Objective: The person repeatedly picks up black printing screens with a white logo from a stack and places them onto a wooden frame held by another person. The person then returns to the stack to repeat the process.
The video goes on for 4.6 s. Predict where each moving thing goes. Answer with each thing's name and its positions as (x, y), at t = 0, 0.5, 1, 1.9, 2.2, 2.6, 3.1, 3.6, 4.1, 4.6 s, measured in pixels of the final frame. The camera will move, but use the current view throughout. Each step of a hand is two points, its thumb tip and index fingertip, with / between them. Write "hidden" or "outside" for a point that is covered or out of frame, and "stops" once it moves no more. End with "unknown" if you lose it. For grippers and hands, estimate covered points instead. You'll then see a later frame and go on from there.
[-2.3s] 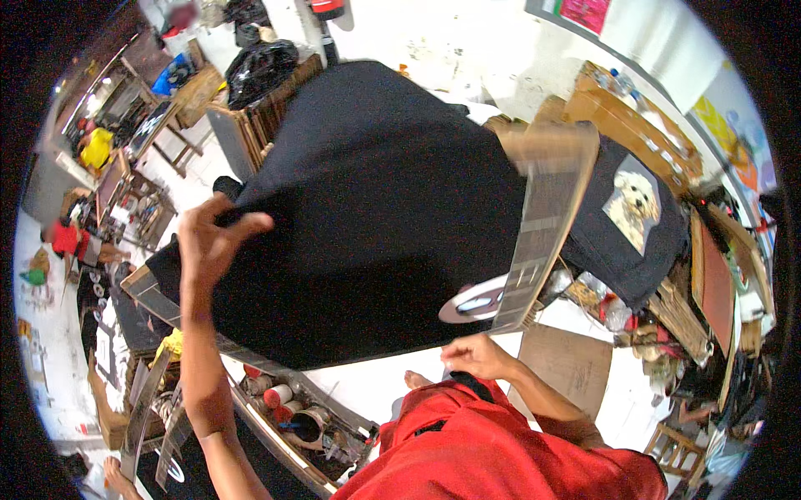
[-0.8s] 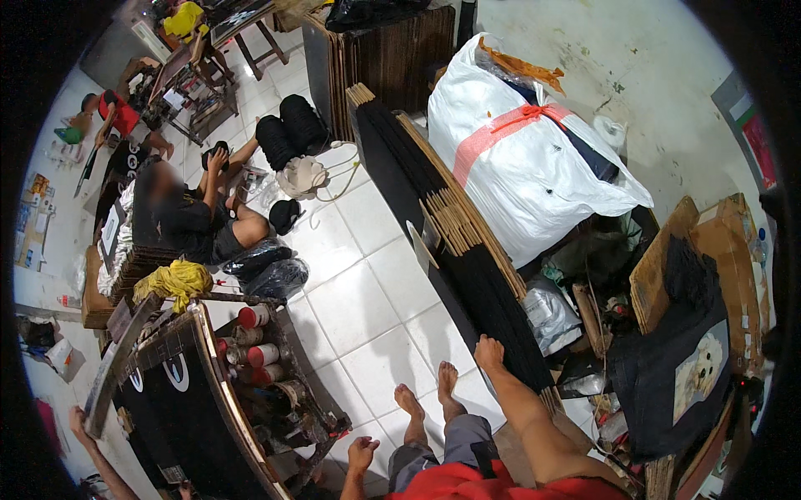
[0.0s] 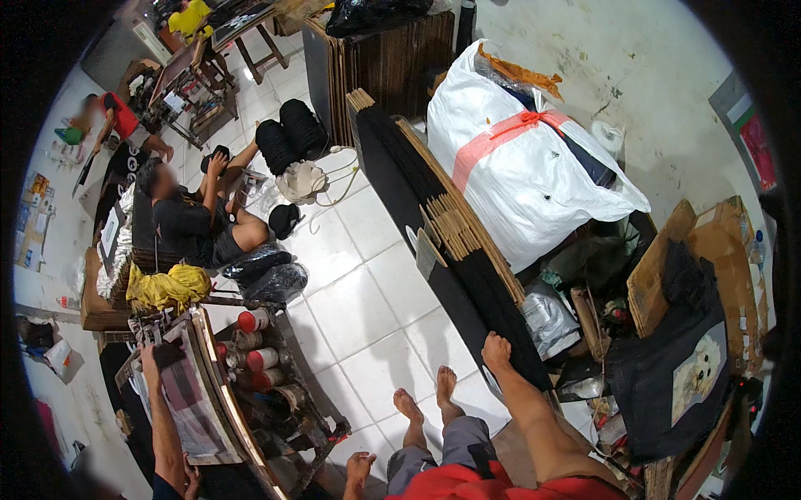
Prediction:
board with black logo-printed fabric: (469, 319) (468, 316) (456, 298) stops
board with black logo-printed fabric: (223, 477) (223, 477) (223, 477) (223, 477) (223, 477) (223, 477) (223, 477) (201, 431) (206, 433) (197, 423)
left hand: (374, 456)/(368, 456) (369, 444)/(366, 443) (337, 435)/(337, 437) (353, 369)/(353, 372) (348, 389)/(350, 393) (322, 355)/(325, 357) (351, 360)/(351, 362) (236, 438)/(242, 432) (250, 438)/(256, 438) (287, 460)/(300, 454)
right hand: (490, 343)/(493, 338) (483, 363)/(486, 355) (483, 413)/(490, 410) (488, 272)/(488, 275) (465, 299)/(465, 302) (462, 307)/(460, 310) (468, 290)/(469, 293) (464, 288)/(466, 294) (227, 358)/(231, 359) (301, 351)/(296, 350)

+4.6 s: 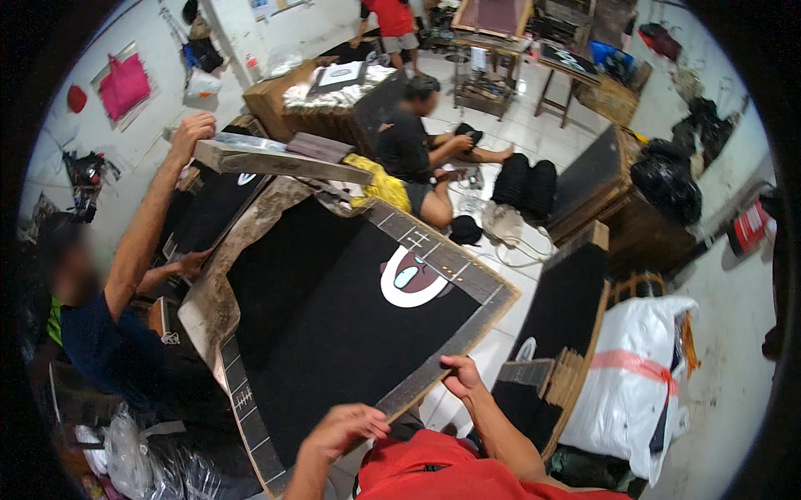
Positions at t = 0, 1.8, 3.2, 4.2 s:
board with black logo-printed fabric: (350, 331) (509, 331) (557, 288) (569, 278)
left hand: (372, 415)/(381, 418) (477, 341)/(478, 317) (401, 371)/(400, 372) (407, 363)/(405, 364)
right hand: (445, 358)/(441, 353) (529, 350)/(536, 352) (559, 310)/(563, 311) (562, 306)/(572, 305)

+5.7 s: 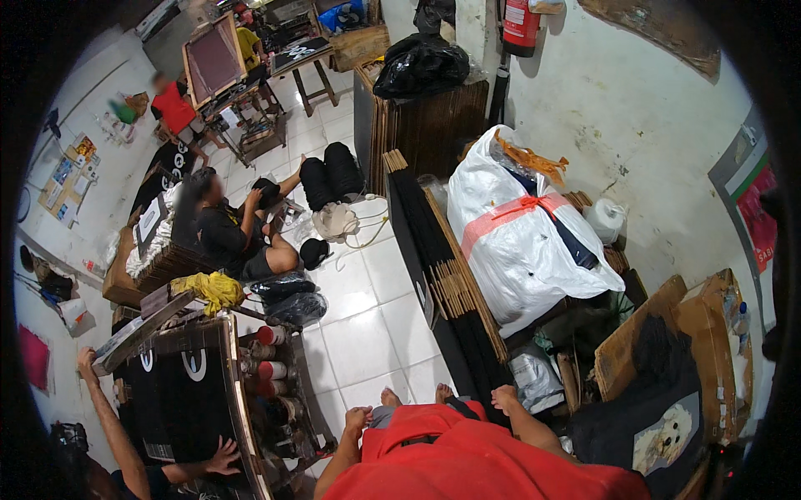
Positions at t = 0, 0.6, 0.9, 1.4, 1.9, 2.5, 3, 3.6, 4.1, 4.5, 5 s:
left hand: (370, 408)/(371, 410) (381, 403)/(379, 405) (380, 407)/(379, 410) (378, 408)/(378, 411) (372, 413)/(373, 416) (374, 415)/(375, 417) (369, 417)/(372, 419) (370, 423)/(370, 427) (347, 422)/(348, 427) (305, 413)/(308, 416) (329, 415)/(331, 418)
right hand: (493, 392)/(492, 393) (484, 379)/(485, 378) (489, 380)/(489, 380) (480, 376)/(481, 376) (475, 381)/(476, 384) (477, 382)/(477, 383) (474, 386)/(474, 387) (474, 372)/(474, 375) (457, 374)/(455, 376) (435, 374)/(433, 377) (430, 363)/(429, 365)

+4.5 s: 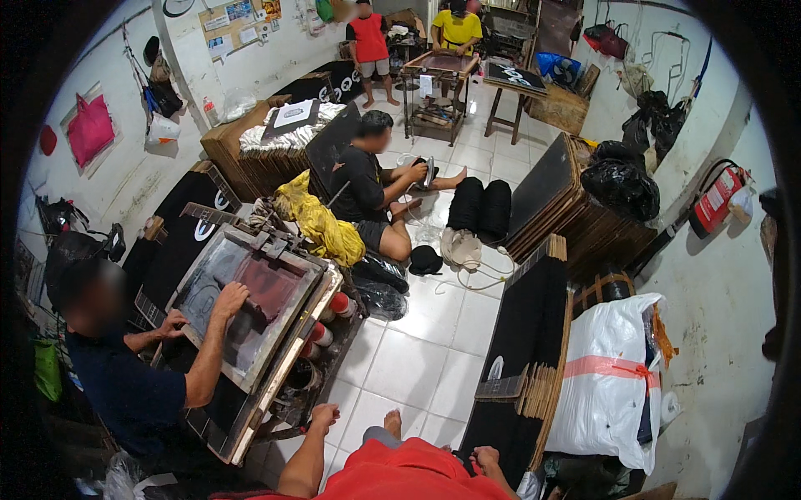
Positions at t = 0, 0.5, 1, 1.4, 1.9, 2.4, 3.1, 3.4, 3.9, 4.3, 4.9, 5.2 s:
board with black logo-printed fabric: (225, 400) (225, 400) (225, 400) (229, 342) (229, 330) (290, 381) outside outside outside (479, 476) (475, 461) (490, 447)
left hand: (338, 406)/(338, 409) (360, 423)/(358, 426) (303, 388)/(306, 392) (248, 378)/(259, 378) (263, 381)/(269, 385) (305, 430)/(313, 430) (471, 249)/(449, 240) (565, 326)/(530, 312) outside (431, 472)/(447, 462) (331, 476)/(327, 465) (351, 473)/(345, 464)
right hand: (476, 450)/(473, 451) (480, 439)/(478, 440) (493, 456)/(491, 459) (470, 414)/(471, 416) (287, 336)/(289, 337) (382, 421)/(379, 414) outside outside outside (453, 498)/(456, 495) (464, 485)/(467, 483) (475, 476)/(476, 474)

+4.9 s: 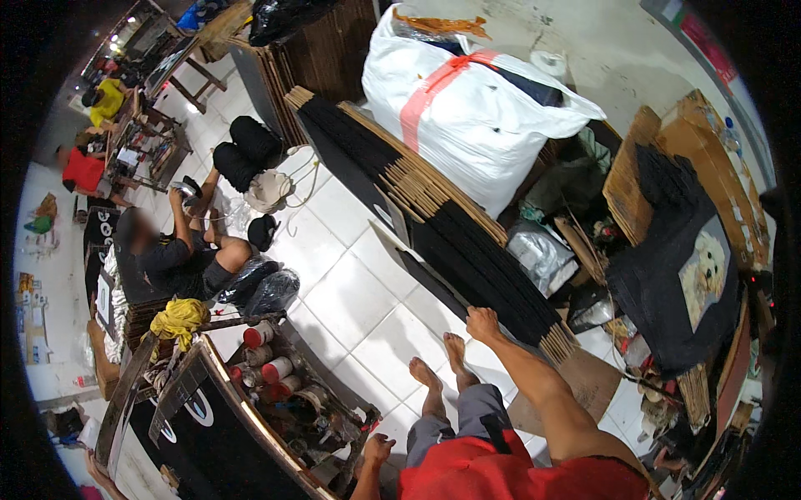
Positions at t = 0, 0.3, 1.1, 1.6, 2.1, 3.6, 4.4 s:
board with black logo-printed fabric: (444, 297) (443, 270) (454, 271) (457, 277) (454, 289) (410, 264) (410, 264)
left hand: (395, 441)/(384, 436) (395, 424)/(385, 422) (387, 422)/(380, 422) (389, 419)/(382, 419) (381, 427)/(378, 429) (347, 395)/(351, 399) (361, 391)/(365, 396)
right hand: (472, 320)/(472, 315) (471, 302)/(470, 298) (481, 295)/(482, 293) (482, 297)/(485, 294) (482, 329)/(488, 321) (467, 285)/(472, 286) (462, 282)/(463, 284)

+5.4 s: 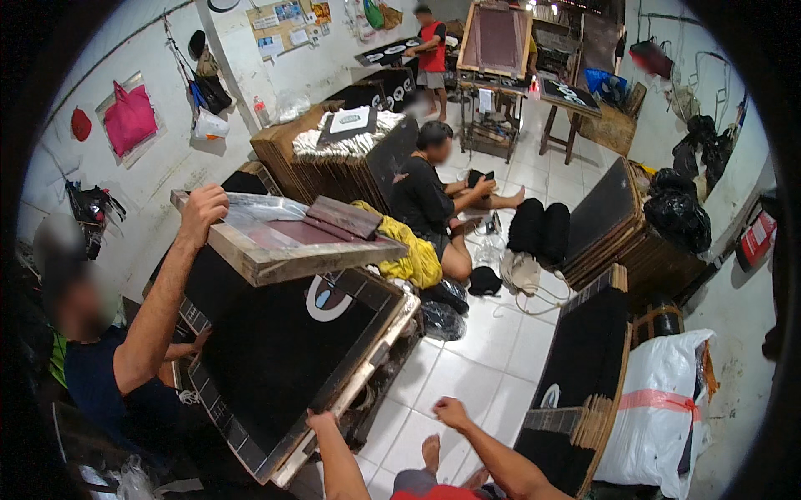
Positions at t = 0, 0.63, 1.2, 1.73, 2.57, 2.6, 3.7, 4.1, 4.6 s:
board with black logo-printed fabric: (278, 356) (364, 412) outside (712, 460) (581, 368) (579, 369) (593, 326) (599, 314) (599, 327)
left hand: (305, 413)/(310, 404) (406, 484)/(417, 488) (487, 308)/(461, 288) (674, 276)/(651, 267) (554, 388)/(569, 366) (540, 390)/(552, 370) (393, 440)/(390, 442) (404, 438)/(401, 438) (417, 424)/(414, 428)
right hand: (433, 409)/(434, 409) (430, 434)/(429, 423) outside outside (558, 405)/(563, 408) (559, 403)/(563, 406) (583, 353)/(585, 355) (586, 349)/(588, 350) (583, 370)/(588, 370)

